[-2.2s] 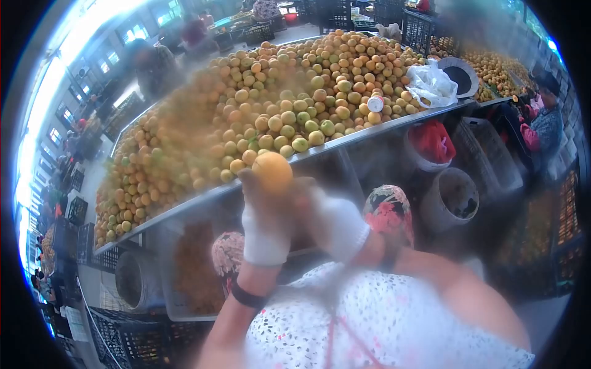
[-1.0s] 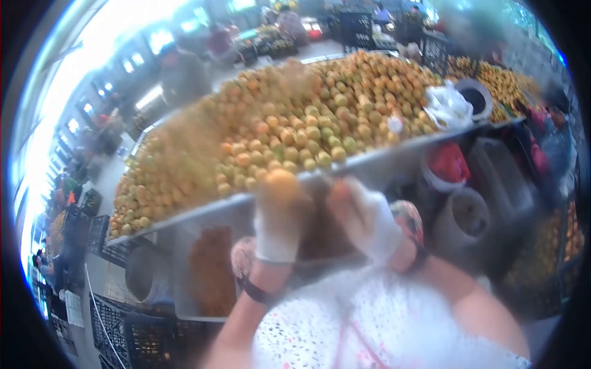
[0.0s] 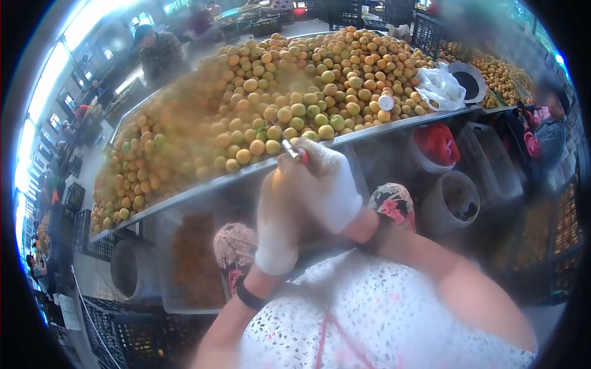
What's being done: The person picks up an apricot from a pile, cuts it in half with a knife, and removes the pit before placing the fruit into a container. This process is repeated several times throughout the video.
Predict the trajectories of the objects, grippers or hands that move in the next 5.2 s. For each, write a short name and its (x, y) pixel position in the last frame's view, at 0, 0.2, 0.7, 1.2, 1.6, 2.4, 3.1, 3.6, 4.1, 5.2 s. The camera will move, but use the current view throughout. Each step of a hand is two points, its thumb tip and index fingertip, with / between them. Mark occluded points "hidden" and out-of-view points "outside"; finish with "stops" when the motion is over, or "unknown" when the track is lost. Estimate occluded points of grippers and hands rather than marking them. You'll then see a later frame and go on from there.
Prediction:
red-handled curved knife: (293, 152) (285, 158) (337, 127) (308, 155) (365, 150) (376, 174) (382, 158) (385, 163) (392, 163) (397, 173)
orange apricot: (282, 177) (279, 177) (305, 178) (300, 206) (294, 199) (296, 202) (298, 200) (300, 183) (308, 189) (291, 186)
left hand: (286, 186)/(286, 166) (275, 190)/(289, 176) (275, 179)/(300, 175) (289, 189)/(306, 194) (284, 186)/(299, 178) (287, 190)/(304, 190) (300, 194)/(304, 174) (314, 186)/(300, 160) (292, 174)/(312, 166) (304, 192)/(295, 158)
right hand: (283, 160)/(294, 170) (281, 172)/(292, 173) (315, 159)/(322, 138) (301, 165)/(302, 168) (328, 160)/(329, 155) (321, 168)/(324, 168) (343, 143)/(344, 170) (354, 142)/(350, 168) (361, 144)/(354, 169) (361, 152)/(351, 176)

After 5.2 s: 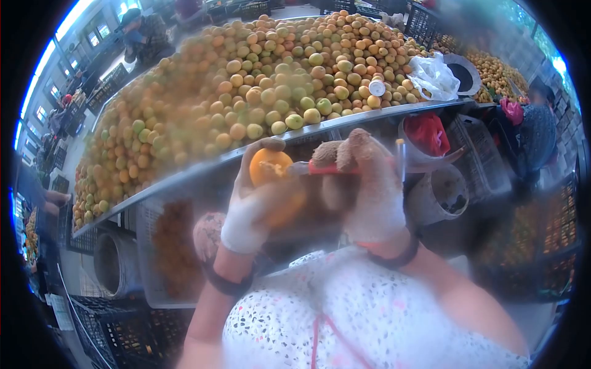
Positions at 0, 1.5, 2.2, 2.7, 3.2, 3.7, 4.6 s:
red-handled curved knife: (397, 164) (424, 189) (361, 183) (332, 151) (316, 131) (291, 140) (326, 149)
orange apricot: (273, 175) hidden (111, 256) hidden hidden hidden hidden
yellow-orange apricot: hidden hidden hidden hidden (197, 110) (253, 146) (296, 149)
right hand: (356, 138)/(343, 165) (385, 146)/(378, 176) (363, 153)/(360, 186) (297, 164)/(297, 159) (315, 144)/(310, 150) (299, 152)/(294, 160) (323, 163)/(317, 169)

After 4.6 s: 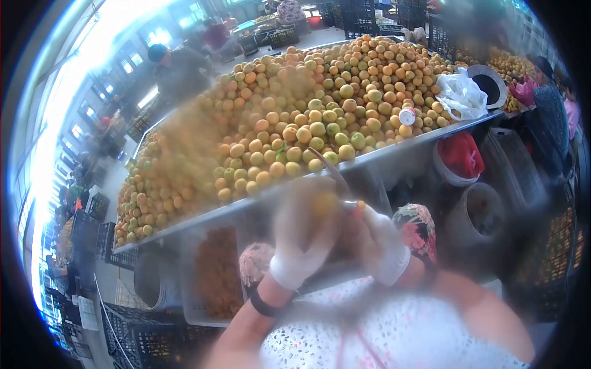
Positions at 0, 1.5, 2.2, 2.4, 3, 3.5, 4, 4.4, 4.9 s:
red-handled curved knife: (349, 201) hidden hidden hidden hidden (262, 279) (316, 235) (339, 211) (371, 193)
yellow-orange apricot: (322, 202) (286, 212) hidden hidden hidden (219, 277) (291, 224) (328, 229) (335, 226)
left hand: (332, 215)/(329, 190) (313, 227)/(280, 187) (197, 286)/(194, 245) (187, 278)/(227, 240) (202, 283)/(194, 254) (204, 284)/(232, 264) (261, 219)/(298, 215) (313, 238)/(319, 217) (354, 249)/(349, 209)
right hand: (346, 215)/(342, 218) (353, 251)/(349, 246) (304, 241)/(293, 251) (281, 248)/(272, 253) (264, 270)/(252, 259) (267, 296)/(263, 281) (321, 256)/(333, 247) (333, 226)/(345, 220) (345, 224)/(344, 213)

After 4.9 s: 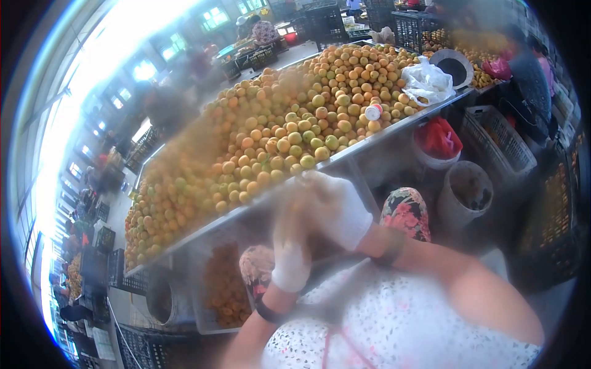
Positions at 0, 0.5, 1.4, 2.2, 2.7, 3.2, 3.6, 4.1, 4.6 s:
red-handled curved knife: (316, 169) (338, 153) (306, 196) (309, 198) (303, 203) (319, 185) (328, 181) (324, 181) (307, 182)
yellow-orange apricot: (297, 201) (303, 199) (301, 221) (306, 220) (313, 233) (301, 221) (207, 262) hidden hidden
left hand: (308, 212)/(303, 185) (267, 201)/(295, 191) (280, 205)/(302, 200) (298, 203)/(308, 201) (297, 210)/(309, 200) (299, 214)/(306, 205) (199, 243)/(193, 242) (269, 179)/(269, 166) (256, 177)/(271, 169)
right hand: (298, 193)/(300, 189) (321, 172)/(320, 174) (302, 210)/(309, 198) (314, 206)/(314, 192) (305, 217)/(306, 203) (316, 206)/(313, 203) (327, 193)/(332, 189) (326, 190)/(329, 186) (311, 189)/(309, 193)

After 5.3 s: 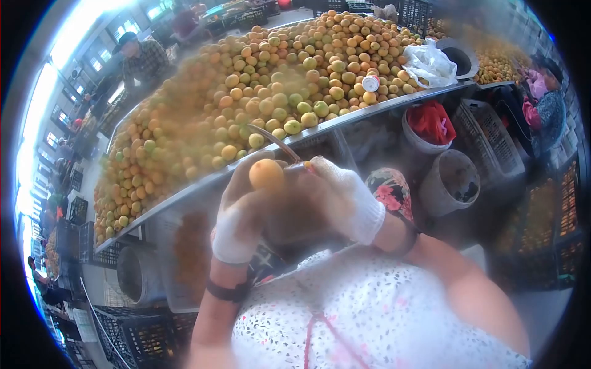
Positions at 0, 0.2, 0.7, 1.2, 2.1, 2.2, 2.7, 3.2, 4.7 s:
red-handled curved knife: (298, 163) (298, 167) (290, 171) (297, 174) (285, 148) (288, 149) (283, 173) (283, 161) hidden
yellow-green apricot: (267, 175) (258, 174) (265, 174) (275, 172) (262, 162) (261, 165) (261, 162) (256, 151) (238, 158)
left hand: (267, 197)/(268, 154) (258, 186)/(258, 148) (234, 161)/(265, 154) (244, 159)/(277, 152) (244, 164)/(264, 150) (240, 167)/(261, 153) (244, 163)/(267, 143) (248, 160)/(254, 128) (242, 171)/(230, 138)
right hand: (303, 179)/(301, 179) (301, 181)/(301, 182) (297, 189)/(302, 186) (295, 191)/(303, 186) (294, 155)/(294, 176) (296, 160)/(298, 186) (295, 193)/(300, 188) (297, 184)/(300, 184) (304, 173)/(295, 184)

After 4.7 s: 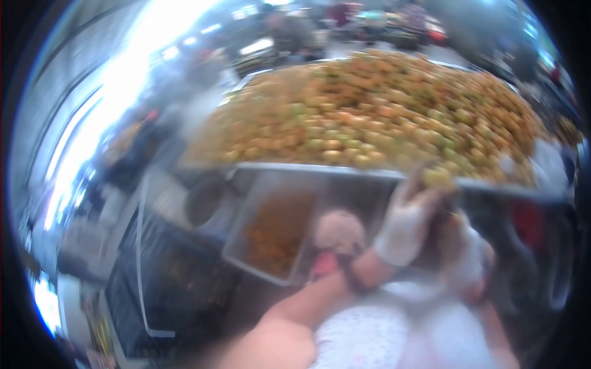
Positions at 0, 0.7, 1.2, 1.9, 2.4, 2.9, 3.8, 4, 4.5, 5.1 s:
yellow-green apricot: (438, 178) (384, 191) (377, 192) hidden hidden hidden (440, 222) (435, 236) (432, 218) hidden
left hand: (440, 190)/(435, 158) (380, 193)/(394, 179) (386, 203)/(384, 189) (364, 180)/(378, 177) (413, 229)/(419, 209) (391, 218)/(412, 199) (442, 230)/(441, 225) (443, 254)/(448, 234) (435, 227)/(436, 213) (400, 240)/(407, 208)
right hand: (456, 214)/(446, 220) (465, 209)/(455, 206) (404, 226)/(397, 208) (403, 220)/(395, 203) (434, 189)/(432, 169) (413, 206)/(409, 195) (448, 211)/(445, 212) (447, 219)/(442, 217) (437, 227)/(438, 203) (414, 222)/(412, 195)

